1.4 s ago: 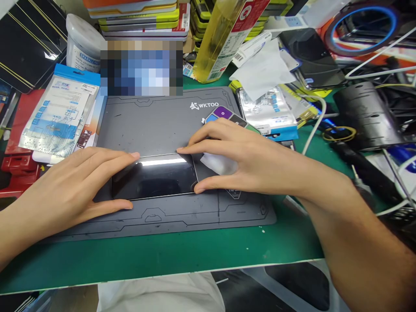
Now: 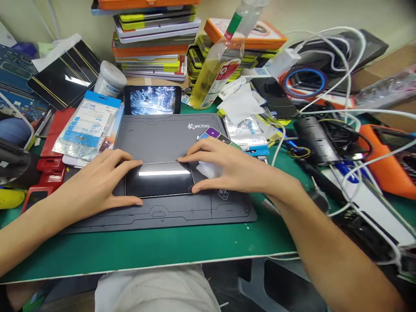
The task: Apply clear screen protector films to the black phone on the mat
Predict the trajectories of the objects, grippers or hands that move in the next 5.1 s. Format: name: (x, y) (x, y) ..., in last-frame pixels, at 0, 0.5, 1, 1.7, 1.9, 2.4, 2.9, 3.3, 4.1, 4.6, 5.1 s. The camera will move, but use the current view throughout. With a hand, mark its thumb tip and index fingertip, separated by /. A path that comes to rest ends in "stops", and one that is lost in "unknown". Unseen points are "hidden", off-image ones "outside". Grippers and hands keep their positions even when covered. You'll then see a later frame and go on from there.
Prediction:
black phone: (159, 179) (160, 178) (160, 176) (136, 177) (128, 177) (158, 174) (157, 175) (148, 176) (157, 175) (149, 176) (151, 174)
small white wipe: (209, 169) (211, 175) (185, 174) (136, 180) (127, 176) (182, 179) (174, 173) (153, 169) (178, 183) (153, 187) (154, 189)
clear screen protector film: (159, 179) (160, 178) (160, 176) (159, 175) (158, 175) (158, 174) (157, 175) (148, 176) (157, 175) (149, 176) (151, 174)
left hand: (140, 201)/(142, 162) (142, 198)/(142, 163) (142, 197)/(142, 161) (143, 195)/(142, 161) (141, 191)/(140, 162) (144, 195)/(144, 158) (144, 194)/(144, 159) (144, 194)/(143, 149) (145, 196)/(145, 153) (143, 200)/(144, 158) (144, 198)/(145, 158)
right hand: (187, 193)/(175, 163) (209, 180)/(202, 172) (193, 173)/(186, 178) (143, 183)/(138, 185) (131, 185)/(127, 178) (195, 190)/(179, 178) (185, 182)/(171, 172) (165, 174)/(151, 172) (192, 192)/(173, 182) (168, 192)/(151, 187) (168, 198)/(150, 192)

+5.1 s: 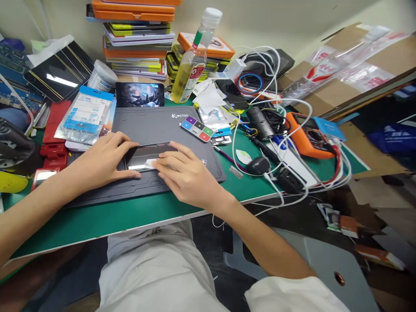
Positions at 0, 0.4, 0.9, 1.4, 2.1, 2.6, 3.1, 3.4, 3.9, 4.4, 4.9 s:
black phone: (146, 157) (145, 158) (150, 157) (170, 148) (138, 158) (147, 157) (151, 157) (145, 155) (170, 148) (151, 158) (145, 152)
small white wipe: (151, 163) (151, 165) (158, 165) (123, 156) (142, 145) (156, 143) (171, 162) (142, 165) (125, 152) (168, 156) (129, 165)
left hand: (142, 175)/(139, 145) (142, 175)/(139, 146) (140, 177)/(139, 145) (137, 174)/(135, 139) (138, 177)/(135, 135) (138, 177)/(136, 136) (140, 177)/(138, 137) (138, 177)/(138, 137) (136, 173)/(134, 135) (141, 178)/(139, 138) (138, 174)/(139, 138)
right hand: (162, 172)/(147, 170) (162, 173)/(148, 174) (167, 173)/(153, 172) (126, 170)/(122, 161) (147, 156)/(138, 152) (164, 151)/(152, 147) (180, 175)/(164, 165) (151, 178)/(138, 170) (130, 162)/(123, 153) (179, 169)/(163, 157) (139, 179)/(126, 171)

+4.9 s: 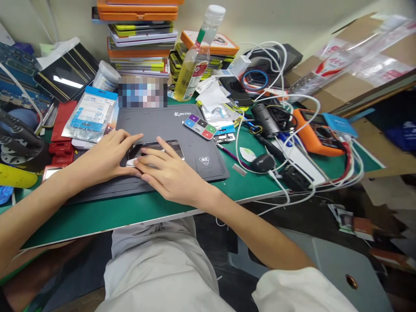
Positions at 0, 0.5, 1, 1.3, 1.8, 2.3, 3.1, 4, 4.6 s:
black phone: (148, 149) (144, 156) (155, 156) (155, 156) (156, 156) stops
small white wipe: (132, 162) (147, 142) (175, 158) (179, 149) (172, 128) (181, 124) stops
clear screen protector film: (149, 156) (144, 156) (154, 156) (155, 156) (157, 156) (159, 153) stops
left hand: (141, 171)/(142, 136) (141, 175)/(141, 135) (143, 174)/(143, 144) (140, 167)/(143, 146) (131, 169)/(147, 152) (129, 169)/(152, 139) (129, 171)/(154, 147) (131, 164)/(151, 144) (138, 161)/(148, 137)
right hand: (142, 176)/(129, 168) (157, 154)/(145, 146) (184, 170)/(170, 161) (191, 145)/(180, 149) (175, 138)/(165, 134) (171, 163)/(162, 149) (177, 165)/(168, 144) stops

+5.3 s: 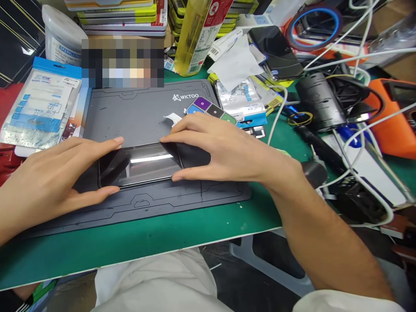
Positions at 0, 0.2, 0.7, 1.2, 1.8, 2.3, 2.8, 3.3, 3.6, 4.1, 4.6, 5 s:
right hand: (169, 182)/(158, 145) (170, 172)/(158, 145) (169, 179)/(158, 143) (169, 182)/(160, 144) (169, 175)/(157, 138) (169, 176)/(157, 139) (170, 176)/(158, 140) (168, 175)/(158, 139) (169, 174)/(158, 140) (169, 174)/(159, 141) (166, 179)/(160, 146) (168, 176)/(160, 147)

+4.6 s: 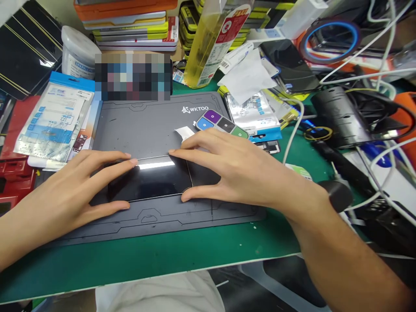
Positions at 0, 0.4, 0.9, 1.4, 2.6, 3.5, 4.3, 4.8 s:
black phone: (151, 179) (150, 179) (151, 180) (150, 180) (148, 175) (148, 174) (143, 173) (143, 172)
small white wipe: (185, 133) (185, 133) (185, 133) (185, 133) (180, 170) (173, 161) (169, 166) (168, 166)
clear screen protector film: (151, 178) (150, 178) (151, 179) (150, 178) (149, 175) (148, 174) (143, 172) (144, 171)
left hand: (123, 201)/(141, 158) (122, 199)/(129, 151) (123, 202)/(130, 151) (124, 202)/(129, 148) (130, 197)/(129, 160) (130, 196)/(130, 155) stops
right hand: (175, 193)/(169, 158) (177, 189)/(169, 159) (177, 190)/(169, 159) (176, 189)/(167, 158) (187, 180)/(174, 182) (180, 172)/(170, 171) (176, 178)/(164, 176) (169, 176)/(163, 177)

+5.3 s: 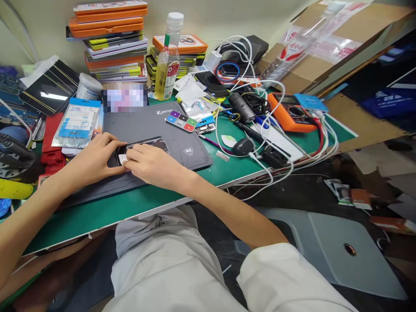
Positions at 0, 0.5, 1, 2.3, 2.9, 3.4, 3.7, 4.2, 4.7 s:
black phone: (143, 146) (141, 154) (134, 157) (146, 153) (145, 150) (142, 152) (138, 152) (139, 154) (139, 156)
small white wipe: (123, 159) (156, 154) (141, 145) (172, 141) (174, 135) (171, 148) (158, 146) stops
clear screen protector film: (141, 154) (141, 154) (134, 157) (146, 153) (145, 150) (141, 149) (120, 129) (119, 129) hidden
left hand: (129, 166)/(128, 145) (133, 169)/(128, 144) (135, 168)/(130, 140) (123, 168)/(132, 153) (118, 161)/(131, 150) (116, 148)/(124, 145) (122, 145)/(119, 135) (119, 143)/(116, 137) unknown
right hand: (132, 163)/(127, 167) (161, 156)/(155, 160) (143, 147)/(141, 153) (175, 142)/(168, 144) (179, 137)/(171, 141) (176, 147)/(164, 146) (158, 163)/(148, 150) (151, 175)/(146, 149) (150, 182)/(151, 144)

